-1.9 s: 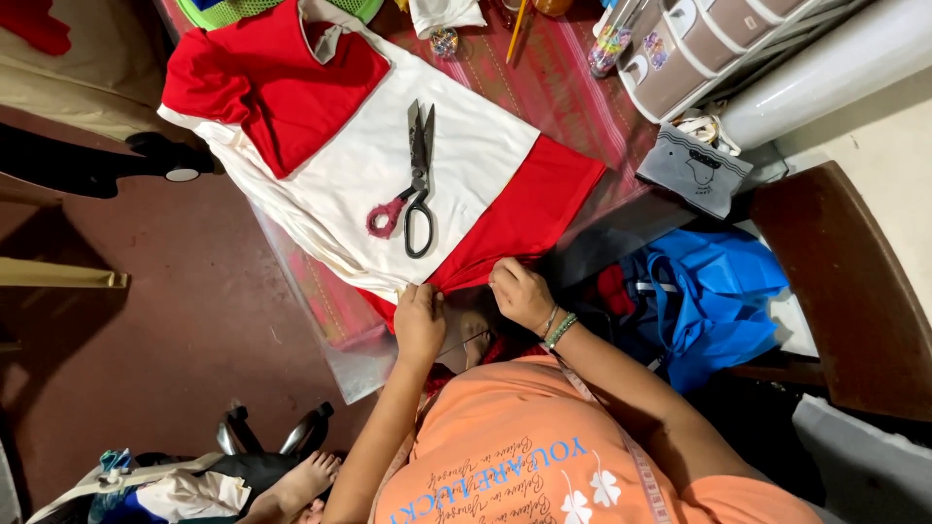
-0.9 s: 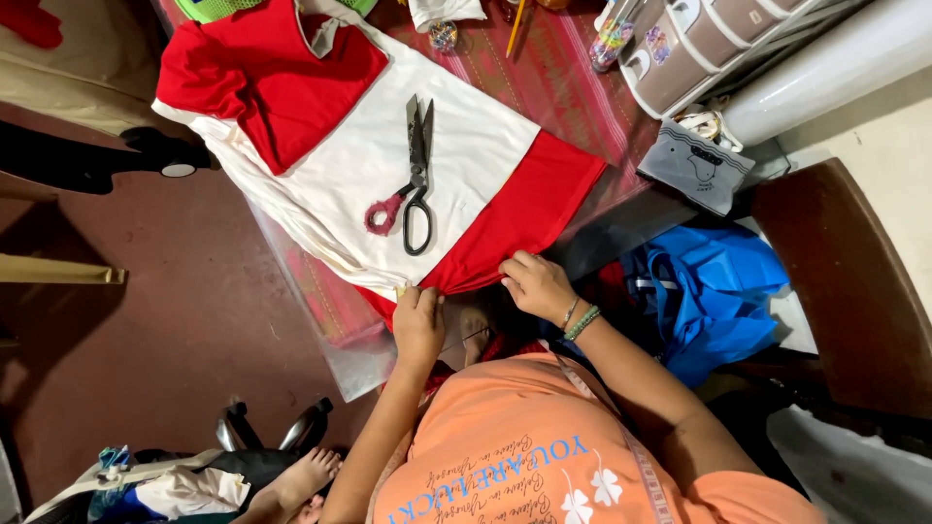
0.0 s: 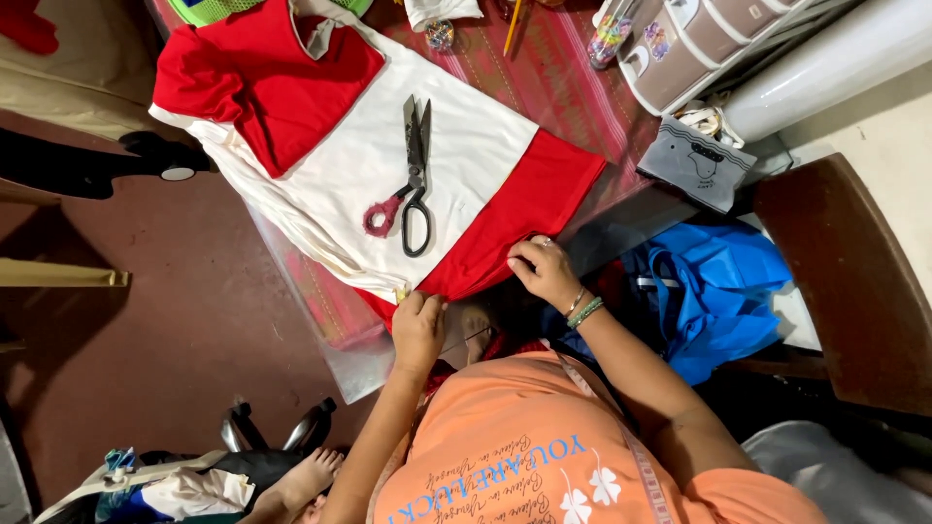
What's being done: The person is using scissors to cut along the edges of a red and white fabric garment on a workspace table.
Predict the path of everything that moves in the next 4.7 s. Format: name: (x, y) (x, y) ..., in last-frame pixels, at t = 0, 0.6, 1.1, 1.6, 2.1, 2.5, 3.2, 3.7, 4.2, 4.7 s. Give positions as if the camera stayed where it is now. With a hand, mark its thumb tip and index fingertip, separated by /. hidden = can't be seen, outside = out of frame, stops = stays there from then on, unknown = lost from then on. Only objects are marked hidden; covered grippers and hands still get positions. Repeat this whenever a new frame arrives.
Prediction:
left hand: (444, 301)/(440, 302) (450, 302)/(440, 306) (452, 308)/(442, 303) (450, 310)/(443, 305) (446, 308)/(443, 306) (446, 307)/(443, 307) (442, 311)/(441, 311) (490, 294)/(488, 284) (491, 295)/(489, 285) (482, 292)/(488, 286)
right hand: (509, 259)/(507, 256) (512, 272)/(511, 270) (505, 260)/(502, 261) (499, 272)/(497, 267) (497, 268)/(496, 265) (504, 272)/(498, 272) (499, 276)/(489, 275) (505, 282)/(494, 281) (544, 251)/(546, 238) (536, 238)/(532, 227)

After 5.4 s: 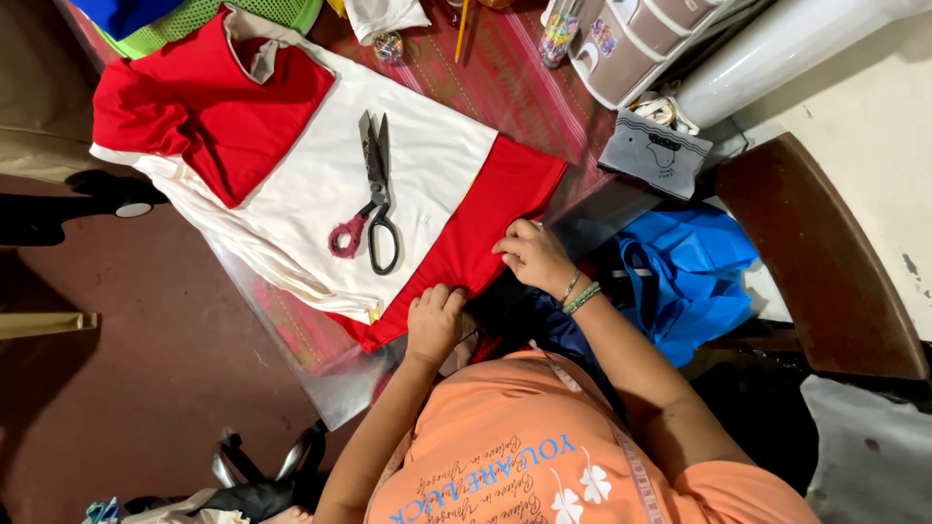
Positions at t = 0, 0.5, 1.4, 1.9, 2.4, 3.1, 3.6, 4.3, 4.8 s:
right hand: (502, 255)/(498, 251) (493, 247)/(494, 246) (494, 262)/(492, 259) (502, 264)/(496, 257) (524, 223)/(522, 221) (556, 180)/(560, 162) (577, 159)/(579, 153) (546, 178)/(559, 177) (561, 171)/(571, 168)

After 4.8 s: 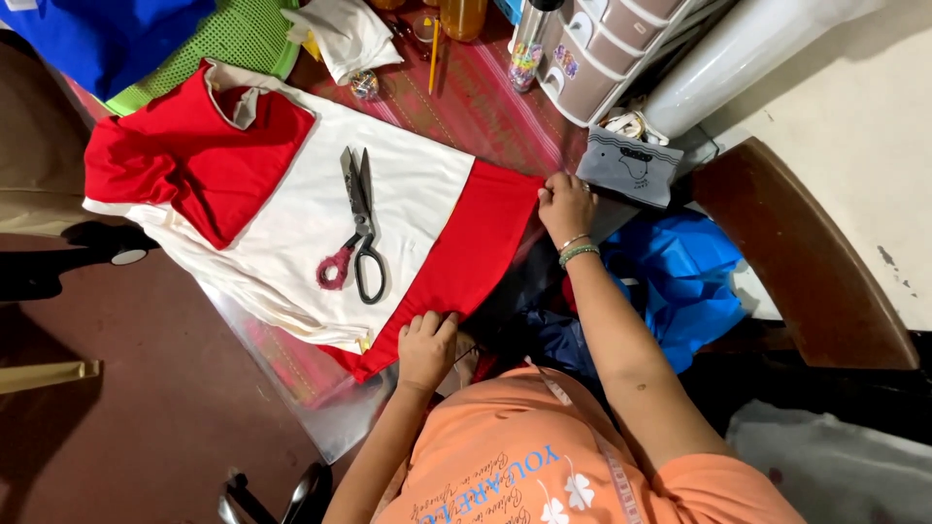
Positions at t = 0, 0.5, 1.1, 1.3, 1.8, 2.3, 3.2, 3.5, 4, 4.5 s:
red and white garment: (322, 217) (323, 219) (320, 215) (322, 216) (317, 211) (309, 216) (296, 222) (297, 214) (295, 215) (290, 217)
left hand: (453, 325)/(455, 319) (453, 326)/(457, 319) (451, 326)/(455, 318) (451, 328)/(456, 318) (412, 331)/(415, 318) (338, 360)/(340, 323) (346, 348)/(364, 328) (343, 354)/(364, 332) (338, 371)/(359, 352) (325, 371)/(341, 363)
right hand: (540, 189)/(549, 186) (533, 171)/(544, 170) (461, 250)/(467, 207) (463, 247)/(477, 204) (429, 291)/(437, 244) (394, 313)/(407, 269) (358, 387)/(354, 360) (354, 389)/(348, 371) (343, 350)/(351, 344) (330, 275)/(356, 265)

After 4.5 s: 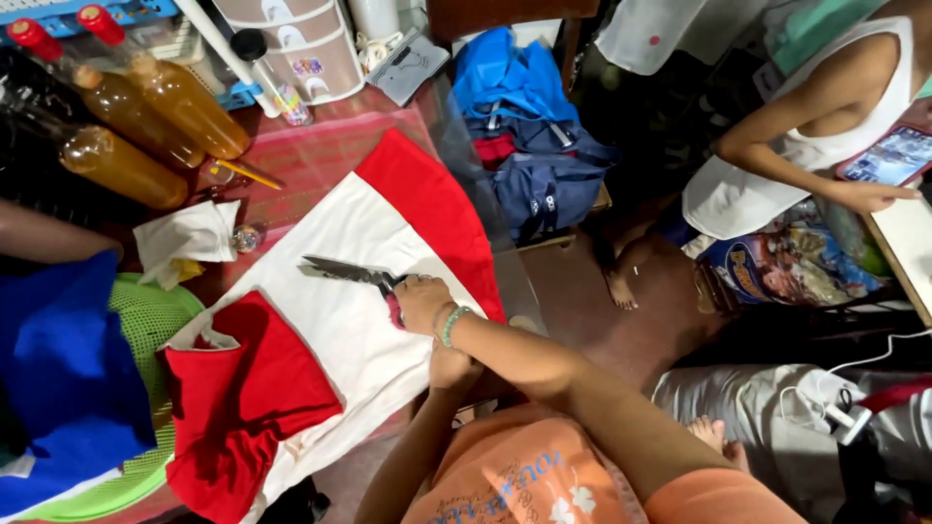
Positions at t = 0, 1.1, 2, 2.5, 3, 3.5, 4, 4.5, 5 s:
scissors with red and black handles: (379, 279) (530, 337) (539, 367) (541, 367) (527, 363) (520, 352) stops
red and white garment: (338, 320) (337, 302) stops
left hand: (484, 339)/(482, 324) (465, 322)/(467, 324) (480, 326)/(478, 319) (480, 318)/(479, 312) stops
right hand: (402, 313)/(402, 292) (544, 379)/(548, 369) (556, 418)/(565, 410) (548, 416)/(558, 409) (526, 408)/(535, 396) (521, 381)/(526, 382) stops

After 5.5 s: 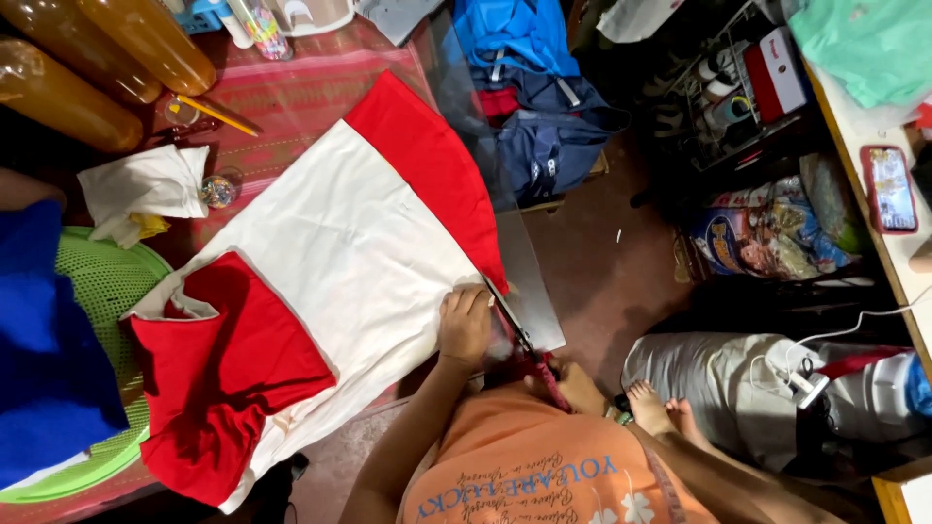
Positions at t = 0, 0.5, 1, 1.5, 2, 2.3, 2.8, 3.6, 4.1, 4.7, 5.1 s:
scissors with red and black handles: (527, 345) (515, 327) (515, 327) (509, 314) (505, 312) (505, 309) (504, 306) (493, 291) (497, 291) (486, 281) (485, 279)
left hand: (485, 299)/(489, 292) (487, 296)/(488, 289) (486, 299)/(486, 290) (482, 294)/(478, 287) (480, 290)/(476, 286) (477, 290)/(473, 286) (454, 264)/(451, 250) (462, 268)/(439, 228) stops
right hand: (529, 361)/(528, 369) (508, 343)/(514, 347) (503, 338)/(508, 346) (506, 354)/(515, 340) (497, 339)/(508, 341) (497, 329)/(505, 336) (499, 327)/(503, 335) (493, 329)/(504, 334) (498, 337)/(506, 336) (478, 305)/(492, 309) (482, 299)/(494, 312)

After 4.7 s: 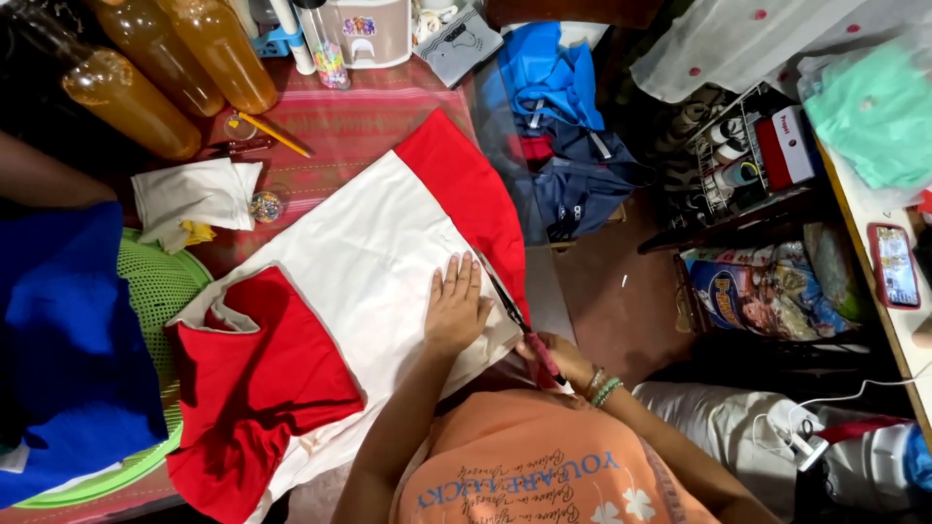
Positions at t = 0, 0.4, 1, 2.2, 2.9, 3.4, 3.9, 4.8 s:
scissors with red and black handles: (517, 317) (517, 314) (517, 318) (512, 300) (507, 299) (500, 286) stops
left hand: (494, 303)/(477, 262) (494, 302)/(478, 262) (494, 302)/(478, 263) (494, 302)/(477, 263) (490, 300)/(475, 262) (465, 260)/(448, 227) (463, 262)/(447, 224) (453, 243)/(442, 208)
right hand: (509, 340)/(518, 344) (514, 335)/(521, 348) (518, 340)/(521, 350) (507, 325)/(516, 334) (504, 331)/(517, 336) (493, 305)/(508, 317) (495, 309)/(505, 316) (503, 315)/(509, 319)

